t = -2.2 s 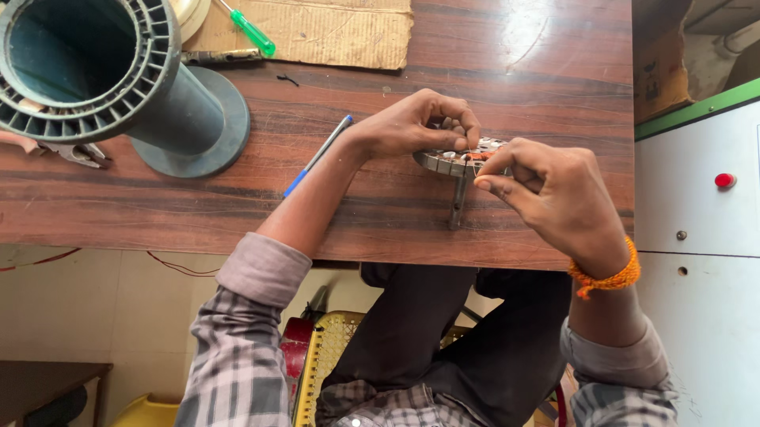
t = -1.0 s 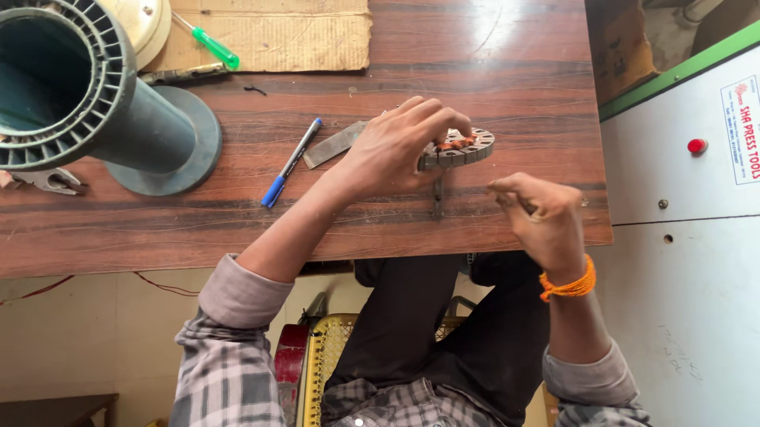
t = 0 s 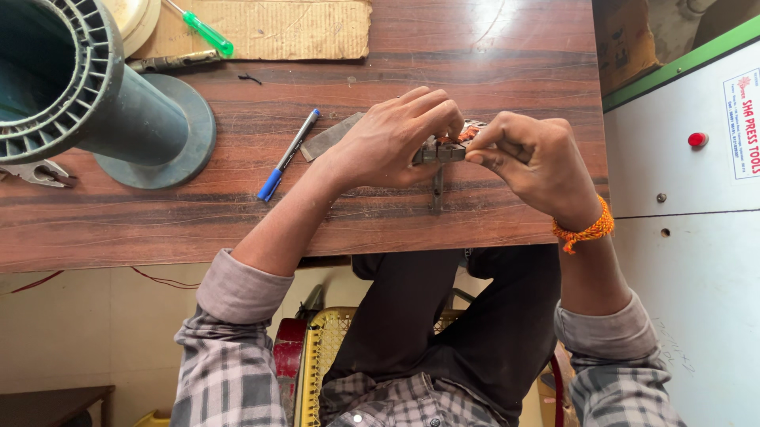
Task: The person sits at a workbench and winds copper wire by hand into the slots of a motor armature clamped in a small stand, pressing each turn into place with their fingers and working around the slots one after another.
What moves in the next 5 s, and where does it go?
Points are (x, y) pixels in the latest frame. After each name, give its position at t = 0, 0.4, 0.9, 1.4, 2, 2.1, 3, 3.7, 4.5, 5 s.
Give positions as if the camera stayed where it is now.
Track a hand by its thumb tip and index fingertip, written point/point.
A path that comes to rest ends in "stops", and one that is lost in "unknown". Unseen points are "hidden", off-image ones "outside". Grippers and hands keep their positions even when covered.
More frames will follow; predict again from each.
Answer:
thin copper wire: (463, 149) (458, 126) (452, 108) (435, 113) (443, 161) (446, 162) (469, 207) (468, 163) (457, 145) (444, 117)
left hand: (438, 163)/(450, 128) (439, 163)/(445, 130) (448, 168)/(438, 140) (444, 128)/(443, 111) (421, 139)/(441, 138) (421, 138)/(442, 138) (453, 169)/(459, 134) (440, 177)/(454, 141) (436, 175)/(448, 141) (446, 133)/(425, 110)
right hand: (471, 155)/(477, 148) (466, 121)/(469, 116) (451, 102)/(456, 95) (436, 107)/(463, 96) (440, 185)/(458, 176) (445, 182)/(459, 175) (479, 218)/(482, 205) (476, 164)/(478, 156) (467, 136)/(471, 132) (450, 106)/(459, 104)

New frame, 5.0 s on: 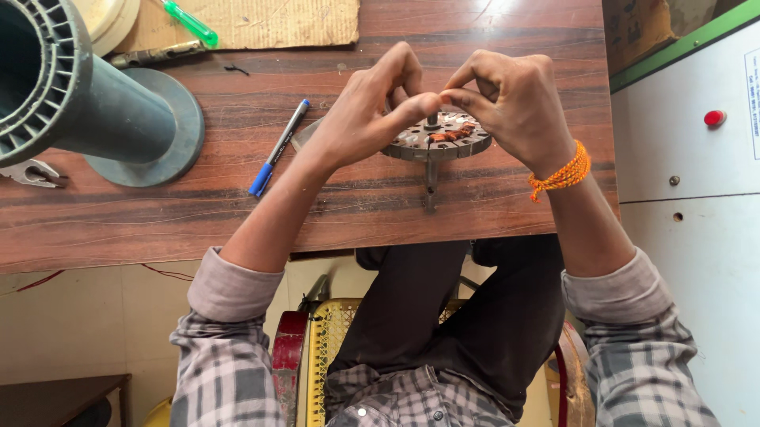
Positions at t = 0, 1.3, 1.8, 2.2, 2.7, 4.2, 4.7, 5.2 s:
thin copper wire: (438, 103) (438, 176) (474, 167) (461, 152) (466, 147) (440, 93) (440, 148) (446, 179)
left hand: (440, 121)/(419, 96) (444, 173)/(450, 124) (433, 162)/(449, 126) (441, 161)/(453, 130) (446, 148)/(469, 125) (459, 111)/(463, 101) (445, 138)/(451, 126) (441, 181)/(462, 129)
right hand: (444, 92)/(454, 89) (449, 179)/(447, 174) (488, 168)/(485, 161) (470, 150)/(472, 144) (475, 142)/(475, 135) (439, 80)/(450, 75) (436, 156)/(439, 146) (454, 183)/(450, 176)

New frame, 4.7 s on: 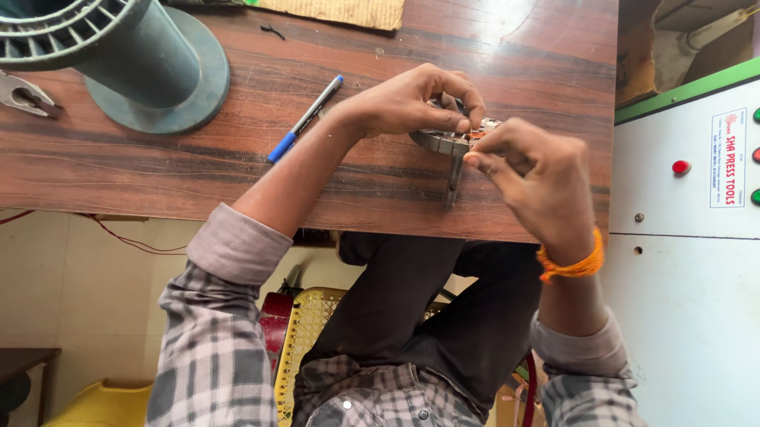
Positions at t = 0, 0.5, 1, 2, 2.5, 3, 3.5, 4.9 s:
slotted metal motor armature with shaft: (456, 140) (475, 138) (476, 145) (473, 137) (466, 144) (465, 142) (472, 141) (467, 144)
thin copper wire: (469, 146) (461, 179) (503, 174) (487, 107) (470, 113) (477, 148) (454, 184) (479, 142)
left hand: (473, 137)/(478, 128) (465, 177)/(492, 131) (462, 164)/(488, 126) (482, 153)/(468, 96) (472, 124)/(477, 96) (469, 135)/(474, 131) (477, 139)/(474, 128) (462, 167)/(468, 131)
right hand: (468, 151)/(472, 142) (468, 184)/(466, 177) (518, 178)/(516, 169) (493, 95)/(496, 93) (472, 103)/(484, 95) (488, 151)/(494, 139) (455, 193)/(457, 188) (487, 139)/(496, 134)

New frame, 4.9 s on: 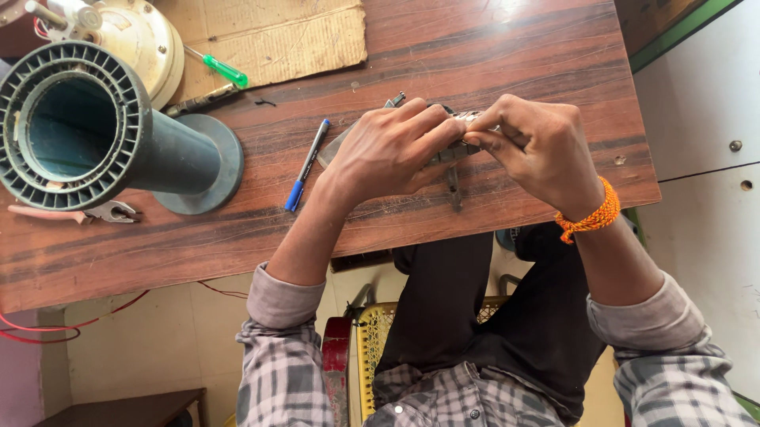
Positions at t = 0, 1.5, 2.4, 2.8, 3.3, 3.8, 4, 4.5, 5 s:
thin copper wire: (463, 138) (437, 105) (445, 171) (484, 171) (482, 155) (471, 150) (467, 134) (449, 107) (450, 105)
left hand: (459, 164)/(452, 131) (460, 127)/(458, 97) (454, 141)/(459, 130) (474, 163)/(484, 120) (457, 160)/(462, 123) (440, 169)/(462, 124) (443, 150)/(456, 119) (452, 175)/(437, 136) (457, 119)/(466, 99)
right hand: (470, 133)/(477, 125) (435, 97)/(452, 86) (445, 197)/(451, 189) (493, 174)/(488, 169) (493, 151)/(493, 146) (478, 144)/(483, 140) (482, 129)/(485, 127) (454, 96)/(461, 93) (446, 96)/(466, 89)

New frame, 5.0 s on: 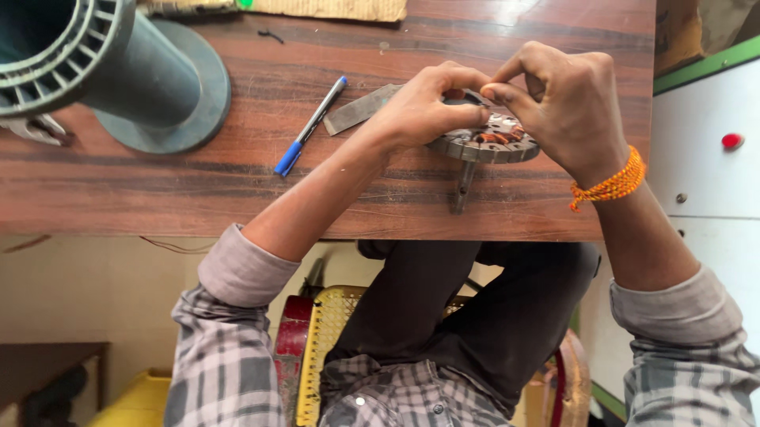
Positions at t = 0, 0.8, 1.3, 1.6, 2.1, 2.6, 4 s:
thin copper wire: (483, 98) (481, 155) (469, 172) (506, 168) (496, 170) (488, 149) (483, 100)
left hand: (489, 116)/(496, 96) (482, 137)/(489, 128) (476, 185)/(522, 137) (469, 161)/(503, 124) (462, 161)/(494, 117) (462, 164)/(493, 118) (467, 173)/(465, 124)
right hand: (485, 88)/(507, 86) (487, 168)/(491, 157) (478, 183)/(476, 174) (523, 166)/(518, 162) (499, 168)/(512, 163) (495, 149)/(504, 144) (489, 92)/(504, 85)

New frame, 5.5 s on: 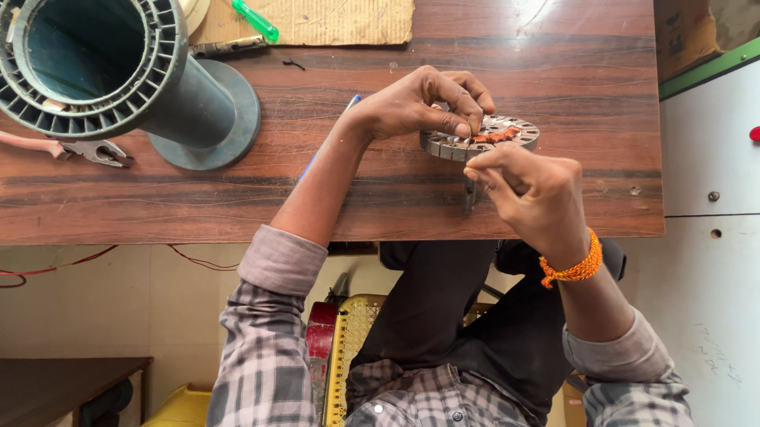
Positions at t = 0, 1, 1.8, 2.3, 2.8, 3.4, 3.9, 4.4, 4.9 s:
thin copper wire: (467, 155) (518, 176) (504, 114) (488, 101) (484, 126) (471, 170) (509, 188) (521, 186) (518, 142)
left hand: (477, 140)/(489, 129) (474, 161)/(495, 122) (474, 157)/(475, 129) (496, 110)/(486, 80) (490, 127)/(499, 118) (474, 132)/(492, 133) (478, 172)/(506, 123) (480, 159)/(493, 124) (473, 161)/(490, 125)
right hand: (476, 169)/(475, 160) (530, 177)/(537, 174) (512, 101)/(518, 102) (496, 89)/(504, 86) (496, 120)/(505, 113) (470, 191)/(473, 183) (521, 193)/(520, 187) (532, 190)/(538, 185) (525, 135)/(536, 133)

